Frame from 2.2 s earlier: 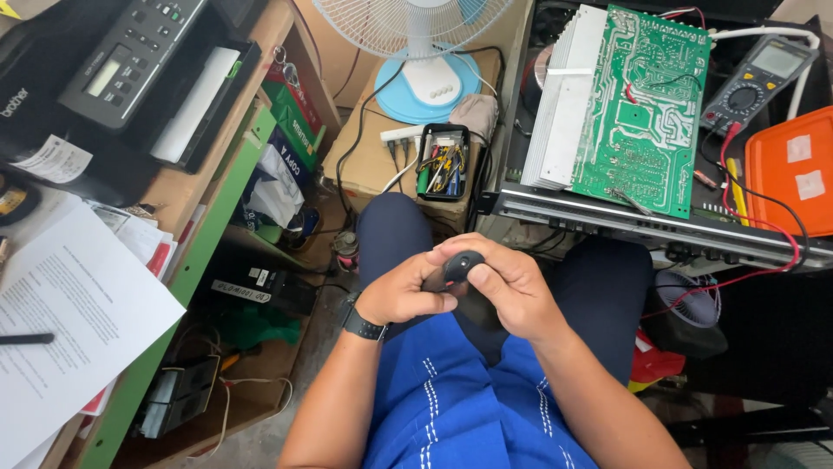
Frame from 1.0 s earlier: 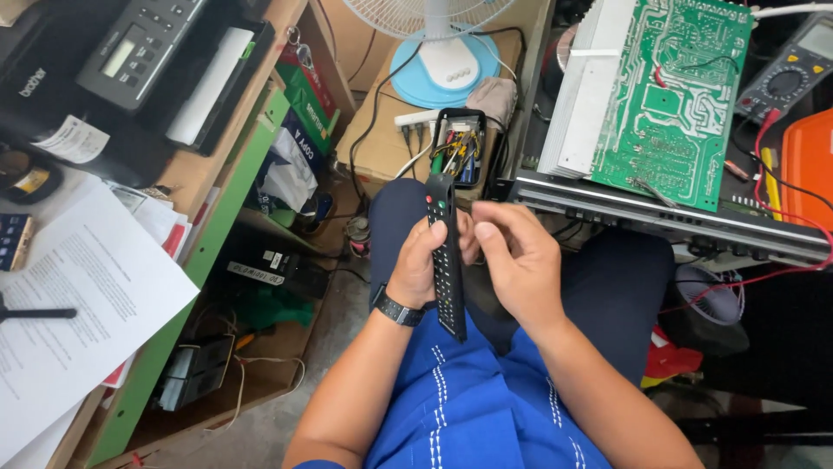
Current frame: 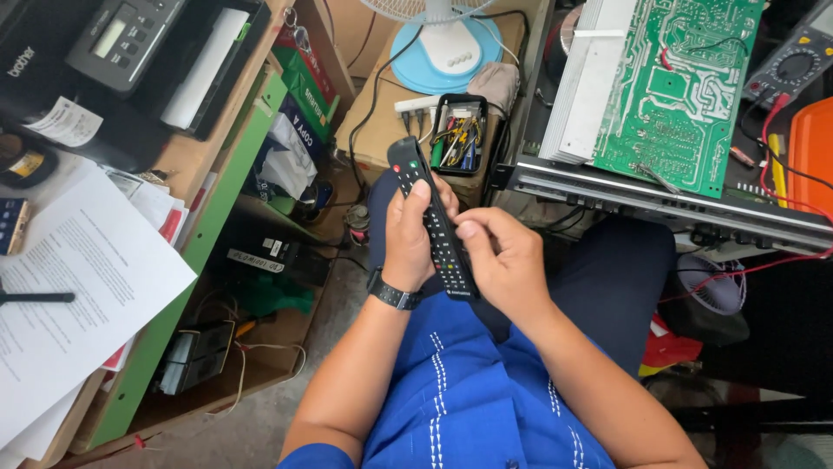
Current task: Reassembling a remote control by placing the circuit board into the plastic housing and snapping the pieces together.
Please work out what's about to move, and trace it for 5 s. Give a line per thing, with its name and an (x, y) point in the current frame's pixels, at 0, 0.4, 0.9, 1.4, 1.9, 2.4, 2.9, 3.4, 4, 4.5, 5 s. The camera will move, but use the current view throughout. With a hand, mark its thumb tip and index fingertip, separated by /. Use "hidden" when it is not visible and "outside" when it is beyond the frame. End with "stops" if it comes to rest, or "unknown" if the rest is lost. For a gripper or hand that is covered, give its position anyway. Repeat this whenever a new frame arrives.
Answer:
black remote control: (432, 221) (432, 218) (415, 202) (414, 200) (417, 195) (416, 184) (429, 179) (424, 197) (426, 185) (480, 155) (519, 147)
left hand: (424, 177)/(444, 193) (431, 181)/(447, 191) (421, 167)/(426, 180) (422, 164)/(425, 178) (412, 152)/(424, 149) (412, 146)/(413, 147) (409, 156)/(426, 146) (422, 190)/(423, 179) (403, 171)/(409, 162) (449, 131)/(458, 123) (498, 113)/(504, 112)
right hand: (466, 222)/(457, 221) (459, 223)/(457, 221) (462, 233)/(444, 227) (462, 229)/(444, 213) (469, 233)/(445, 209) (471, 232)/(462, 202) (473, 224)/(478, 195) (468, 237)/(471, 211) (488, 230)/(497, 196) (553, 217)/(567, 181) (595, 208)/(623, 175)

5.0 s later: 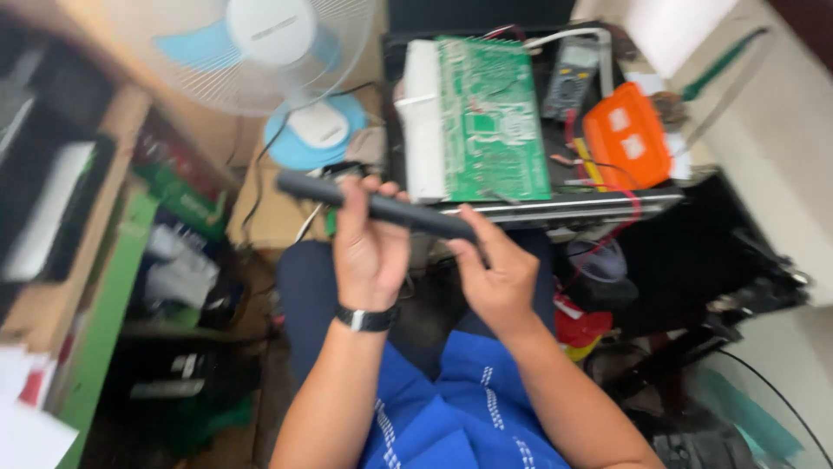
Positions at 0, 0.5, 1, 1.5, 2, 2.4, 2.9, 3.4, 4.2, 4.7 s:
black remote control: (377, 207) (372, 202) (374, 202) (360, 192) (373, 188) (381, 195) (443, 234) (441, 242) (431, 245) (436, 247)
left hand: (350, 184)/(356, 181) (352, 191)/(346, 171) (364, 200)/(352, 170) (401, 219)/(373, 175) (417, 229)/(382, 171) (402, 216)/(400, 192) (461, 276)/(426, 217) (459, 289)/(430, 223) (450, 284)/(434, 226) (450, 273)/(439, 225)
right hand: (456, 239)/(464, 207) (437, 252)/(457, 202) (452, 246)/(467, 208) (434, 258)/(444, 225) (425, 265)/(441, 226) (427, 262)/(418, 243) (456, 225)/(468, 192) (457, 232)/(468, 199) (453, 237)/(448, 205) (468, 224)/(451, 210)

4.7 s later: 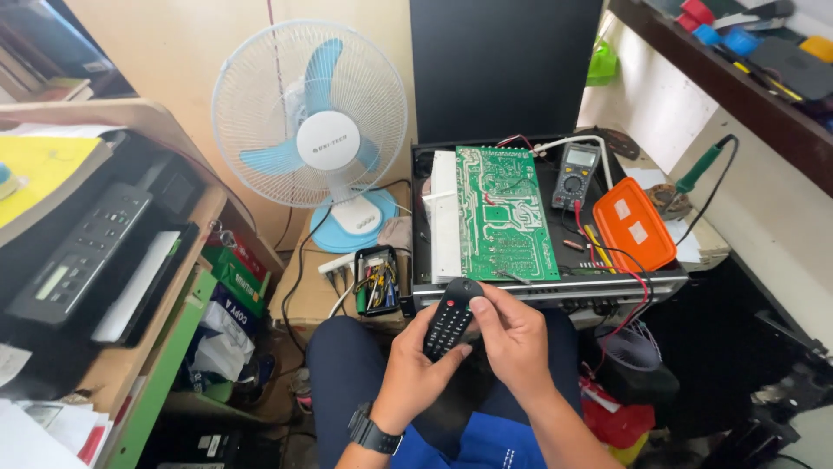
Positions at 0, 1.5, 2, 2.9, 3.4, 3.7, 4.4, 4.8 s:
black remote control: (450, 320) (420, 335) (422, 327) (424, 319) (430, 316) (427, 315) (392, 323) (399, 323)
orange and white battery: (573, 245) (573, 245) hidden hidden hidden hidden (450, 354) (436, 358)
left hand: (464, 346)/(454, 301) (433, 308)/(418, 289) (408, 283)/(450, 269) (434, 313)/(411, 279) (429, 323)/(421, 283) (432, 326)/(418, 282) (368, 300)/(405, 280) (371, 303)/(415, 281)
right hand: (477, 299)/(463, 288) (596, 256)/(588, 246) (575, 237)/(564, 237) (473, 344)/(460, 341) (455, 345)/(447, 348) (453, 345)/(443, 345) (454, 359)/(454, 340) (449, 354)/(452, 338)

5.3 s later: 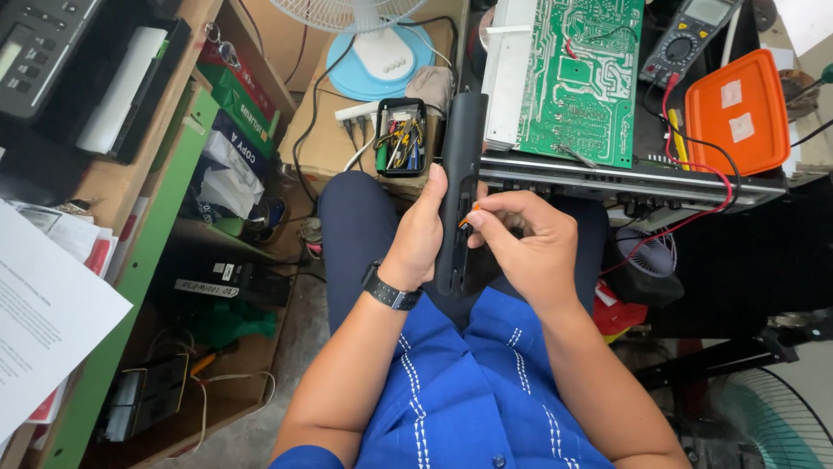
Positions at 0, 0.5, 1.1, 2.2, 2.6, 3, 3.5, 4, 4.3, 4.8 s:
black remote control: (459, 193) (445, 182) (486, 190) (479, 174) (457, 175) (443, 174) (457, 180) (473, 198) (514, 200) (518, 202)
orange and white battery: (469, 215) (478, 206) (489, 195) (481, 181) (464, 190) (452, 191) (461, 196) hidden hidden hidden
orange and white battery: hidden hidden hidden (572, 178) (476, 225) (469, 232) (462, 240) hidden hidden hidden
left hand: (435, 158)/(489, 184) (422, 138)/(474, 166) (512, 209)/(520, 141) (463, 141)/(504, 129) (438, 143)/(479, 127) (424, 142)/(466, 127) (431, 144)/(491, 164) (495, 197)/(489, 175) (523, 237)/(509, 196) (524, 235)/(518, 194)
right hand: (472, 212)/(478, 203) (438, 235)/(452, 191) (690, 92)/(674, 91) (571, 188)/(580, 162) (482, 221)/(481, 208) (457, 234)/(453, 218) (504, 272)/(486, 263) (568, 220)/(557, 223) (570, 166)/(549, 154) (552, 167)/(540, 159)

